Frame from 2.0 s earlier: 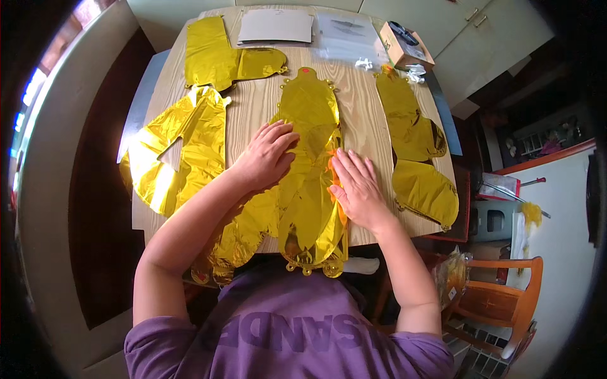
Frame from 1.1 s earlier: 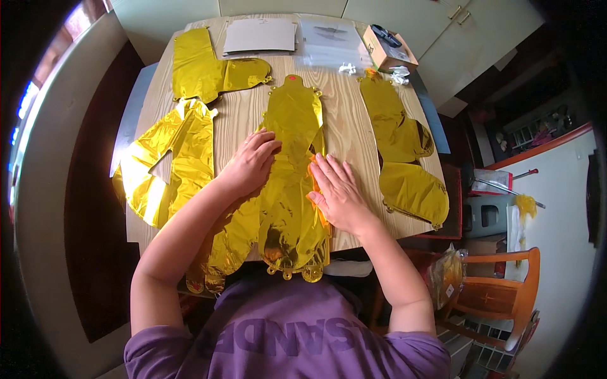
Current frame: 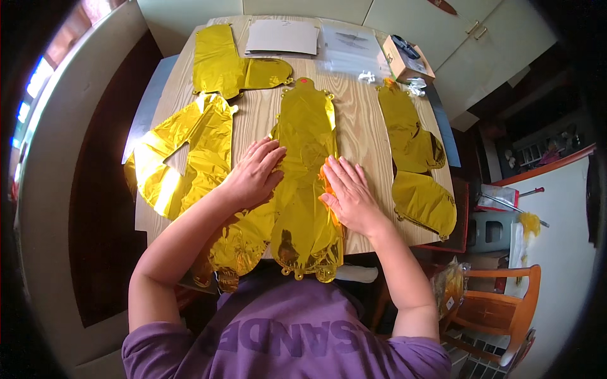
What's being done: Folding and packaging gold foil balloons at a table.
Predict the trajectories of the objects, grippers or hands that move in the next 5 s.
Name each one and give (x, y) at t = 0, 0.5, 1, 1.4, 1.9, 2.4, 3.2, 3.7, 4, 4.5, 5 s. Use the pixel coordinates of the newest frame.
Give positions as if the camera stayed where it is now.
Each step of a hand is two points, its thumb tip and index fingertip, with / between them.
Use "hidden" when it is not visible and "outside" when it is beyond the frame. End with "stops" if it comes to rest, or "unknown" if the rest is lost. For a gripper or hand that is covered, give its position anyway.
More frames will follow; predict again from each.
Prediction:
long gold foil letter balloon: (303, 180) (305, 181) (304, 180) (306, 179) (306, 178) (306, 179) (306, 189) (309, 188) (311, 183) (315, 182) (316, 178)
left hand: (279, 173)/(283, 147) (285, 173)/(289, 150) (328, 175)/(339, 156) (326, 159)/(336, 146) (331, 158)/(340, 140) (275, 163)/(279, 139) (287, 276)/(289, 267) (274, 225)/(287, 204) (286, 212)/(295, 186) (290, 209)/(295, 183) (288, 174)/(292, 150)
right hand: (323, 195)/(327, 165) (329, 191)/(330, 165) (330, 192)/(333, 167) (325, 208)/(333, 172) (322, 226)/(329, 188) (325, 223)/(331, 185) (325, 242)/(320, 226) (340, 220)/(341, 206) (337, 205)/(331, 190) (305, 232)/(300, 213) (296, 244)/(294, 221)

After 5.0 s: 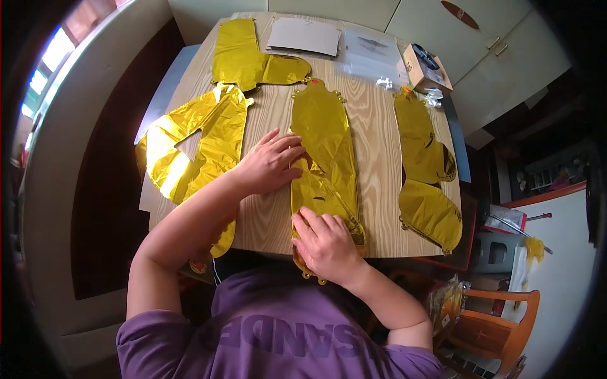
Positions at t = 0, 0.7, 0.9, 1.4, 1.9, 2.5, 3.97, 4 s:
left hand: (297, 172)/(303, 148) (293, 187)/(300, 155) (295, 196)/(301, 156) (310, 206)/(309, 164) (300, 209)/(309, 170) (296, 209)/(309, 175) (287, 231)/(308, 194) (287, 231)/(309, 195)
right hand: (296, 242)/(297, 218) (352, 195)/(351, 179) (350, 199)/(349, 179) (351, 199)/(350, 179) (353, 197)/(351, 177) (304, 251)/(305, 225) (351, 222)/(348, 207) (351, 222)/(349, 207)

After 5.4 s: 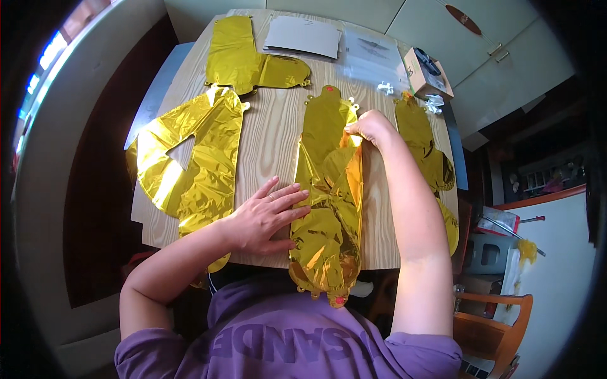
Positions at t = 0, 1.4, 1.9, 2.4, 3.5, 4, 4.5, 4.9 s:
left hand: (291, 246)/(309, 207) (301, 191)/(311, 157) (301, 180)/(315, 149) (303, 195)/(315, 165) (305, 234)/(325, 202) (307, 232)/(325, 193) (297, 232)/(324, 197) (298, 233)/(323, 197)
right hand: (346, 131)/(351, 131) (292, 262)/(294, 237) (287, 265)/(291, 239) (285, 266)/(295, 240) (356, 224)/(356, 205) (298, 263)/(301, 250) (295, 271)/(295, 250) (295, 266)/(299, 242)

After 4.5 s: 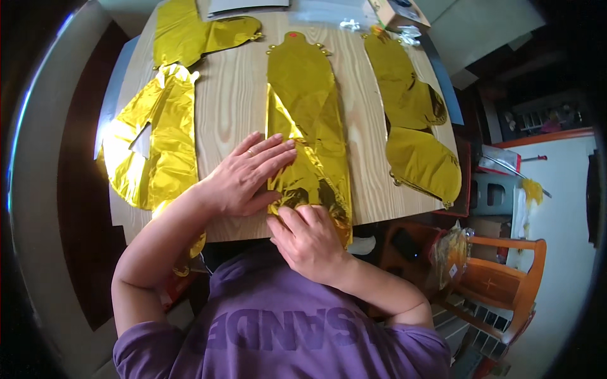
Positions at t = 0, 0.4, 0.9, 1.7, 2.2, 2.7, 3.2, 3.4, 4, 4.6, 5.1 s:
left hand: (274, 195)/(294, 150) (275, 196)/(294, 150) (277, 193)/(295, 149) (267, 92)/(248, 57) (284, 155)/(289, 132) (280, 120)/(279, 95) (293, 166)/(288, 122) (298, 170)/(288, 124) (291, 140)/(283, 104) (338, 146)/(342, 107) (329, 90)/(324, 53)
right hand: (280, 239)/(274, 216) (279, 234)/(276, 206) (282, 232)/(276, 211) (279, 235)/(273, 211) (277, 232)/(273, 209) (281, 236)/(273, 212) (310, 176)/(319, 139) (304, 177)/(322, 131) (303, 178)/(320, 131) (318, 181)/(338, 141) (313, 185)/(334, 141)

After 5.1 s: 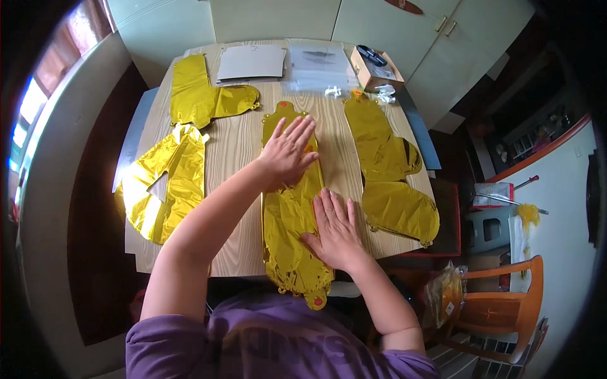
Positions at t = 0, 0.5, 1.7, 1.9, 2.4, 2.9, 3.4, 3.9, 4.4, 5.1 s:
long gold foil letter balloon: (292, 199) (298, 186) (298, 194) (298, 194) (297, 203) (303, 240) (302, 239) (301, 238) (302, 237) (299, 231)
FALL printed packaging card: (251, 63) (251, 63) (318, 122) (301, 185) (292, 189) (296, 236) (301, 233) (300, 238) stops
left hand: (316, 153)/(312, 121) (293, 221)/(284, 179) (279, 211)/(272, 172) (232, 184)/(228, 156) (259, 232)/(277, 205) (263, 291)/(280, 267) (278, 277)/(284, 260) (275, 276)/(283, 263) (271, 279)/(281, 266) (273, 281)/(277, 272)
right hand: (303, 234)/(321, 196) (306, 125)/(309, 116) (334, 166)/(331, 166) (302, 214)/(287, 217) (333, 265)/(323, 256) (330, 313)/(327, 307) (332, 306)/(329, 302) (352, 280)/(346, 274) (339, 268)/(333, 262) (331, 259)/(341, 247)

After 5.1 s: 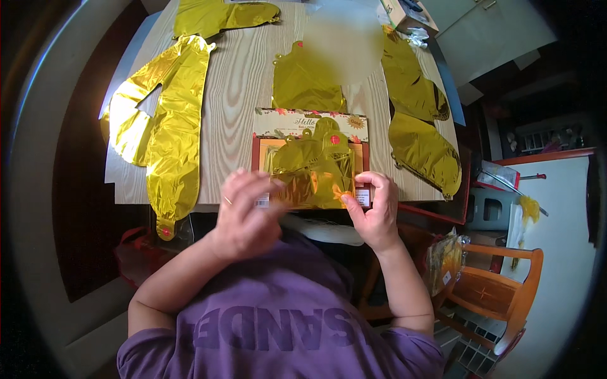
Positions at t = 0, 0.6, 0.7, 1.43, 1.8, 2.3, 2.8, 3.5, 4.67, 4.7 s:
long gold foil letter balloon: (309, 156) (307, 155) (307, 156) (321, 98) (306, 113) (301, 120) (296, 121) (287, 121) (289, 117) (288, 115)
FALL printed packaging card: (311, 159) (308, 159) (307, 161) (327, 124) (309, 127) (300, 143) (296, 149) (284, 149) stops
left hand: (274, 213)/(281, 201) (257, 208)/(272, 190) (259, 210)/(272, 193) (301, 195)/(301, 154) (289, 192)/(305, 165) (274, 204)/(293, 182) (276, 224)/(282, 183) (310, 212)/(311, 163) (292, 201)/(298, 134) (291, 200)/(299, 131)
right hand: (345, 194)/(360, 179) (335, 207)/(344, 191) (310, 224)/(319, 200) (357, 148)/(346, 139) (340, 150)/(327, 143) (361, 158)/(358, 146) (357, 173)/(359, 152) (329, 124)/(327, 100) (273, 222)/(257, 196) (273, 221)/(256, 196)

